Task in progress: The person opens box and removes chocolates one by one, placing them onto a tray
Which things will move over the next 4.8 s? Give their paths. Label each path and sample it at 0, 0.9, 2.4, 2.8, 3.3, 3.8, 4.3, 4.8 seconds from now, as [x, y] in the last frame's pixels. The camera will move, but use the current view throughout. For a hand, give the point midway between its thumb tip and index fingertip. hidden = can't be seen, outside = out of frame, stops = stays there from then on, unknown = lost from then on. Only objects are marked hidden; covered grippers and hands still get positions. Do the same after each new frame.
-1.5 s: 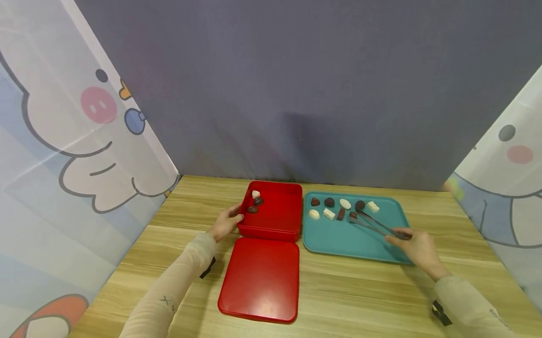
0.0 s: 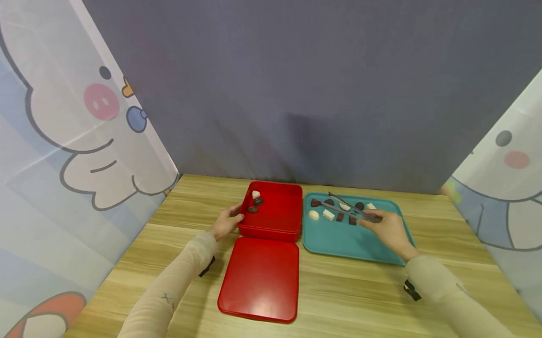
metal tongs: [351, 209] [322, 207] [288, 203] [282, 203] [278, 205] [272, 208] stops
right hand: [364, 219] [331, 216] [296, 211] [289, 212] [284, 212] [279, 215] stops

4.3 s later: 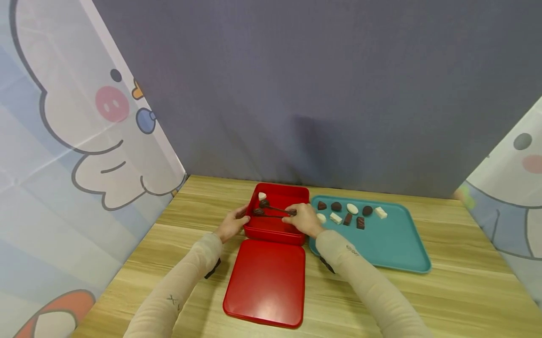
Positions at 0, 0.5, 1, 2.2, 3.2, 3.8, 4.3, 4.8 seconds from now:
metal tongs: [277, 212] [276, 213] [276, 212] [277, 213] [285, 209] [296, 207] [311, 205] [326, 206]
oval brown chocolate: [258, 212] [258, 212] [258, 212] [258, 212] [265, 207] [272, 203] [285, 198] [300, 197]
right hand: [283, 219] [283, 219] [283, 219] [283, 220] [294, 218] [304, 217] [320, 214] [336, 215]

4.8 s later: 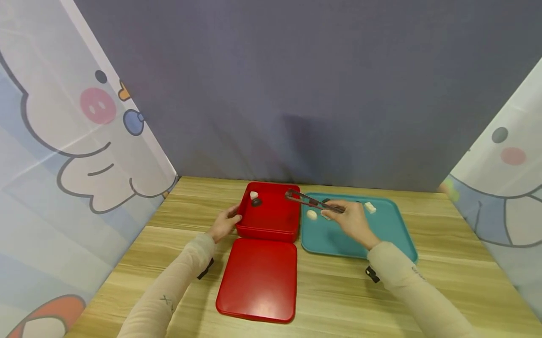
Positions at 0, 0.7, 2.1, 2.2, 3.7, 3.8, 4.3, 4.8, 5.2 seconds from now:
metal tongs: [315, 203] [341, 207] [386, 221] [388, 221] [398, 232] [397, 231] [389, 230] stops
oval brown chocolate: [290, 194] [313, 198] [357, 208] [358, 208] [367, 219] [366, 218] stops
right hand: [325, 210] [352, 217] [401, 234] [403, 234] [413, 244] [412, 244] [405, 244] stops

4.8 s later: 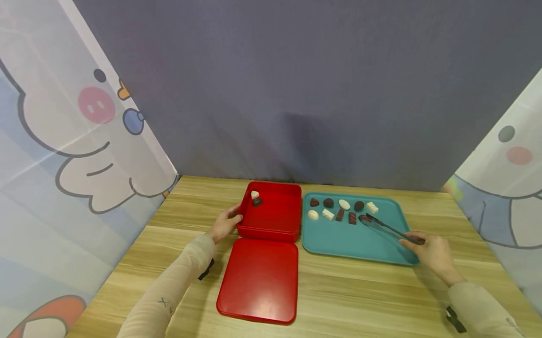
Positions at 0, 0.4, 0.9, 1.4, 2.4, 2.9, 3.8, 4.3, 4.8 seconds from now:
metal tongs: [392, 230] [392, 229] [395, 228] [391, 221] [361, 213] [348, 211] [322, 208] [306, 207] [298, 206]
right hand: [408, 244] [408, 243] [410, 241] [407, 234] [373, 222] [358, 221] [330, 218] [315, 217] [307, 215]

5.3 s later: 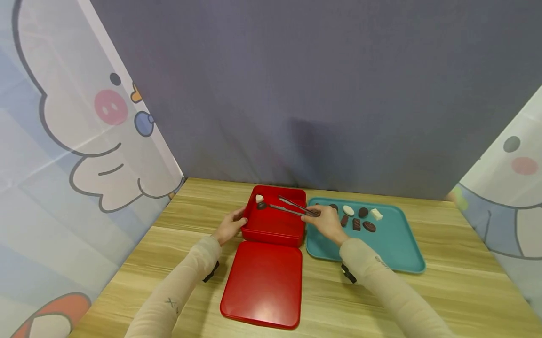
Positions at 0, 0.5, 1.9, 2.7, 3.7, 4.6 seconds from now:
metal tongs: [295, 207] [291, 204] [278, 206] [276, 207] [276, 207] [281, 208]
right hand: [303, 217] [299, 212] [282, 213] [282, 214] [282, 215] [289, 216]

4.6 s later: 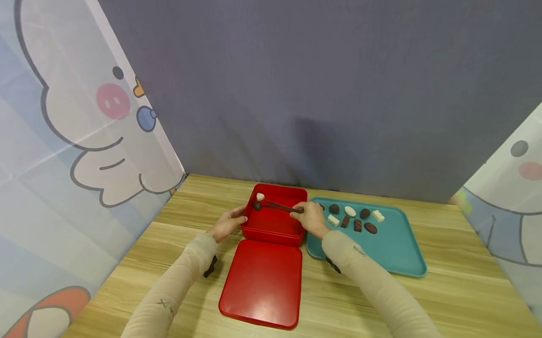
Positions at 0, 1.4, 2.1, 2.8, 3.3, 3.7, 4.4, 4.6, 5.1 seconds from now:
metal tongs: [282, 207] [273, 209] [279, 207] [291, 208] [301, 212] [309, 212] [335, 213] [344, 213] [368, 218]
round dark chocolate: [257, 206] [257, 205] [261, 203] [270, 203] [278, 205] [285, 206] [308, 204] [316, 204] [340, 206]
right hand: [290, 215] [280, 216] [286, 215] [299, 218] [309, 222] [318, 224] [346, 223] [356, 224] [383, 230]

